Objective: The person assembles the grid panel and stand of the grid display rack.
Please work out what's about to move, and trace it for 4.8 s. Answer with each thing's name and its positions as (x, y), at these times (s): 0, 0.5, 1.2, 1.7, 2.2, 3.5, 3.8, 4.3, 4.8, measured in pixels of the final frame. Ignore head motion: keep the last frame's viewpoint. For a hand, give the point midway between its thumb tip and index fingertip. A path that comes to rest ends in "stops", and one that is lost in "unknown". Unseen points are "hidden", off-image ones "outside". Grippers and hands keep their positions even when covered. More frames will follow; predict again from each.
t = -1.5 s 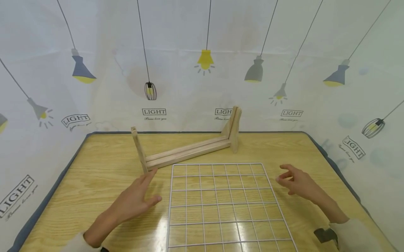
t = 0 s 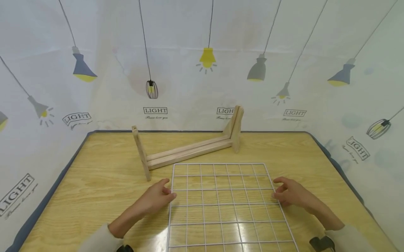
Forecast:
white wire grid panel: (227, 208) (228, 207) (232, 199) (229, 185) (225, 174) (222, 164) (222, 162) (224, 156) (224, 152)
left hand: (174, 184) (174, 190) (176, 174) (172, 158) (167, 149) (169, 141) (168, 140) (167, 137) (167, 135)
right hand: (270, 185) (270, 189) (277, 177) (278, 161) (277, 151) (277, 141) (276, 141) (277, 138) (271, 139)

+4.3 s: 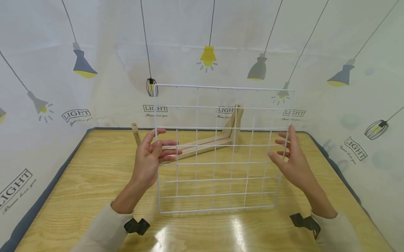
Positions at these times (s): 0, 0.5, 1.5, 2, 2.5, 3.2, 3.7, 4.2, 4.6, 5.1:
white wire grid panel: (223, 154) (224, 150) (225, 147) (227, 145) (229, 143) (230, 141) stops
left hand: (167, 134) (167, 132) (168, 130) (170, 129) (170, 129) (170, 127) stops
right hand: (276, 137) (270, 138) (234, 150) (227, 148) (223, 145) (221, 139) stops

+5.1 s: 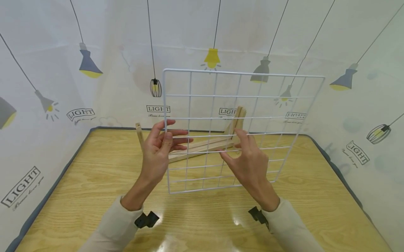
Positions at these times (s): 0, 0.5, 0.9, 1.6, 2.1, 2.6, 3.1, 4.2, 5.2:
white wire grid panel: (235, 141) (236, 141) (236, 142) (240, 140) (240, 139) (240, 139) (241, 137) (243, 132) (243, 126)
left hand: (177, 127) (176, 127) (176, 126) (168, 127) (152, 125) (140, 126) (137, 129) (148, 139) (154, 141)
right hand: (227, 140) (227, 141) (227, 141) (232, 140) (231, 139) (232, 138) (232, 137) (235, 131) (237, 127)

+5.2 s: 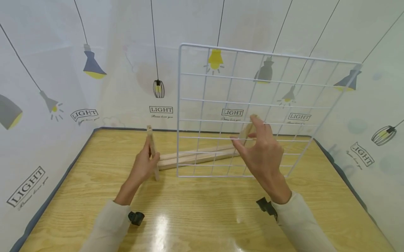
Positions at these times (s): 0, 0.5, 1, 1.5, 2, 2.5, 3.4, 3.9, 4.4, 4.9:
white wire grid panel: (246, 127) (245, 123) (244, 119) (241, 111) (240, 104) (238, 96) (235, 91) (232, 86) (231, 81) (230, 80)
wooden rack stand: (202, 155) (208, 159) (212, 164) stops
left hand: (157, 142) (161, 144) (165, 146) stops
right hand: (240, 128) (240, 123) (238, 119) (237, 110) (235, 102) (234, 94) (233, 88) (231, 83) (230, 78) (227, 77)

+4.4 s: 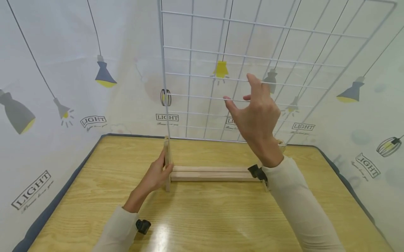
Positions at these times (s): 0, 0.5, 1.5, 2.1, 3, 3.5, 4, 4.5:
white wire grid panel: (237, 90) (236, 89) (236, 90) (234, 93) (233, 99) (232, 103) (232, 104) (232, 107)
right hand: (236, 88) (233, 86) (232, 87) (230, 91) (229, 97) (228, 101) (227, 103) (226, 105)

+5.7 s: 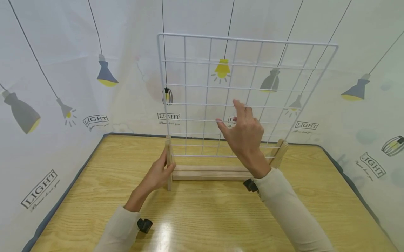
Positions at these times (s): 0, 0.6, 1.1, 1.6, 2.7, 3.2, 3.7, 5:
white wire grid panel: (232, 112) (231, 116) (232, 117) (232, 117) (231, 117) (231, 118) (230, 120) (230, 127)
left hand: (174, 151) (174, 151) (174, 152) (171, 122) (176, 117) (177, 117) (176, 119) (177, 125)
right hand: (225, 110) (224, 114) (224, 115) (224, 115) (273, 105) (290, 105) (289, 106) (285, 116)

